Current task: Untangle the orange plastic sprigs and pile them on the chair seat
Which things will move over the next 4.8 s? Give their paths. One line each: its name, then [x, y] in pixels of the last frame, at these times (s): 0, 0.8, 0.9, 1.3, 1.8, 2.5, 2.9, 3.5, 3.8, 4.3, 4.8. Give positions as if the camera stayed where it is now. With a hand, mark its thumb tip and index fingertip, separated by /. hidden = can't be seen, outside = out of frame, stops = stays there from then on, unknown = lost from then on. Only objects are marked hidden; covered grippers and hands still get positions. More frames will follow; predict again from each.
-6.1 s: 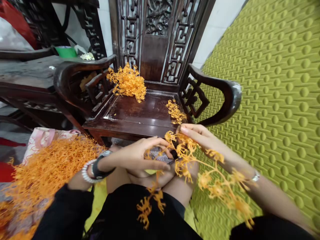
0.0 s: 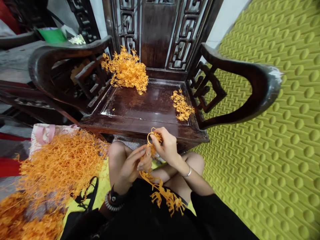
orange plastic sprig: [155, 167] [171, 175] [166, 188] [158, 176] [148, 159] [167, 175] [153, 196] [151, 164] [151, 152] [157, 170] [156, 168]
left hand: [147, 150]/[144, 157] [157, 170]/[150, 185] [148, 169]/[141, 183] unknown
right hand: [152, 136]/[152, 135] [204, 119]/[204, 143] [251, 110]/[235, 134] [187, 101]/[187, 108] [184, 118]/[164, 121] [225, 119]/[199, 145] outside/[299, 100] [193, 131]/[171, 124] [163, 134]/[156, 132] [172, 127]/[178, 144] [191, 107]/[180, 130]

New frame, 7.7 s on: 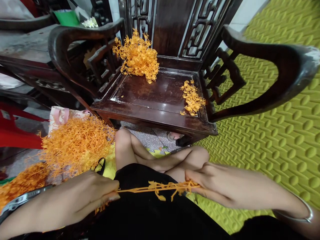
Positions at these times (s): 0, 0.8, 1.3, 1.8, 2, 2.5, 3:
orange plastic sprig: [158, 188] [126, 174] [109, 166] [150, 145] [157, 149] [166, 157] [151, 140]

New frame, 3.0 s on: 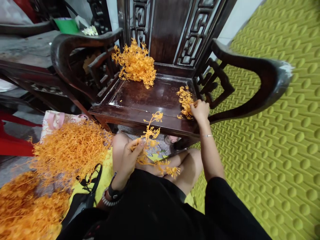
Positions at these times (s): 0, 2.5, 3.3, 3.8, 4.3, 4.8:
orange plastic sprig: hidden hidden [115, 132] [156, 144] [161, 150] [170, 152]
left hand: [143, 139]/[141, 149] [45, 141]/[47, 148] [81, 125]/[90, 123] [158, 148]/[154, 145] [161, 147]/[157, 156] [164, 153]/[154, 164]

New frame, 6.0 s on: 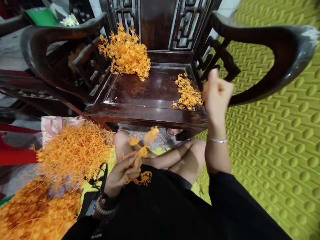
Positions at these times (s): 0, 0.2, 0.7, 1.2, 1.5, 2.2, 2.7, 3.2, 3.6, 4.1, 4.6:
orange plastic sprig: [142, 153] [145, 143] [150, 143] [164, 168] [145, 146] [158, 149] [161, 155] [162, 154] [160, 168] [149, 148] [155, 149]
left hand: [134, 158]/[130, 169] [136, 149]/[133, 156] [146, 144]/[141, 154] [156, 166]/[150, 178] [140, 149]/[136, 160] [161, 144]/[155, 157] [164, 148]/[153, 159] [164, 149]/[154, 160] [154, 154]/[145, 166] [146, 141]/[138, 151] [156, 140]/[145, 148]
right hand: [220, 70]/[212, 94] [187, 88]/[188, 95] [159, 124]/[151, 112] [275, 70]/[248, 110] [200, 81]/[197, 90] [162, 108]/[162, 126] [169, 116]/[171, 134] [183, 115]/[181, 133] outside/[255, 113] [187, 87]/[190, 92] [165, 106]/[145, 123]

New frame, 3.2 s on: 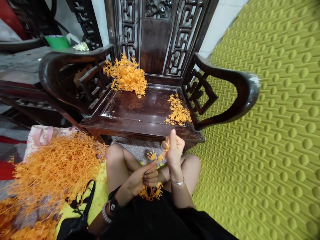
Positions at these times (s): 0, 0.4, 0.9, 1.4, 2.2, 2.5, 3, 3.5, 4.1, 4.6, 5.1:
orange plastic sprig: [154, 167] [152, 181] [142, 161] [147, 162] [151, 170] [152, 168] [151, 183] [144, 167] [147, 157] [159, 140] [160, 144]
left hand: [157, 162]/[146, 174] [147, 166]/[137, 180] [140, 153]/[131, 164] [149, 153]/[138, 161] [154, 155]/[145, 166] [157, 155]/[146, 165] [152, 161]/[141, 174] [138, 139]/[138, 140] [134, 134]/[143, 132] [119, 155]/[124, 172] [154, 157]/[157, 159]
right hand: [173, 130]/[171, 147] [258, 113]/[226, 132] [177, 105]/[180, 111] [158, 122]/[139, 136] [182, 116]/[170, 136] [172, 118]/[161, 135] [198, 101]/[185, 115] [177, 112]/[177, 111] [144, 157]/[137, 153] [157, 139]/[148, 144] [161, 136]/[141, 132]

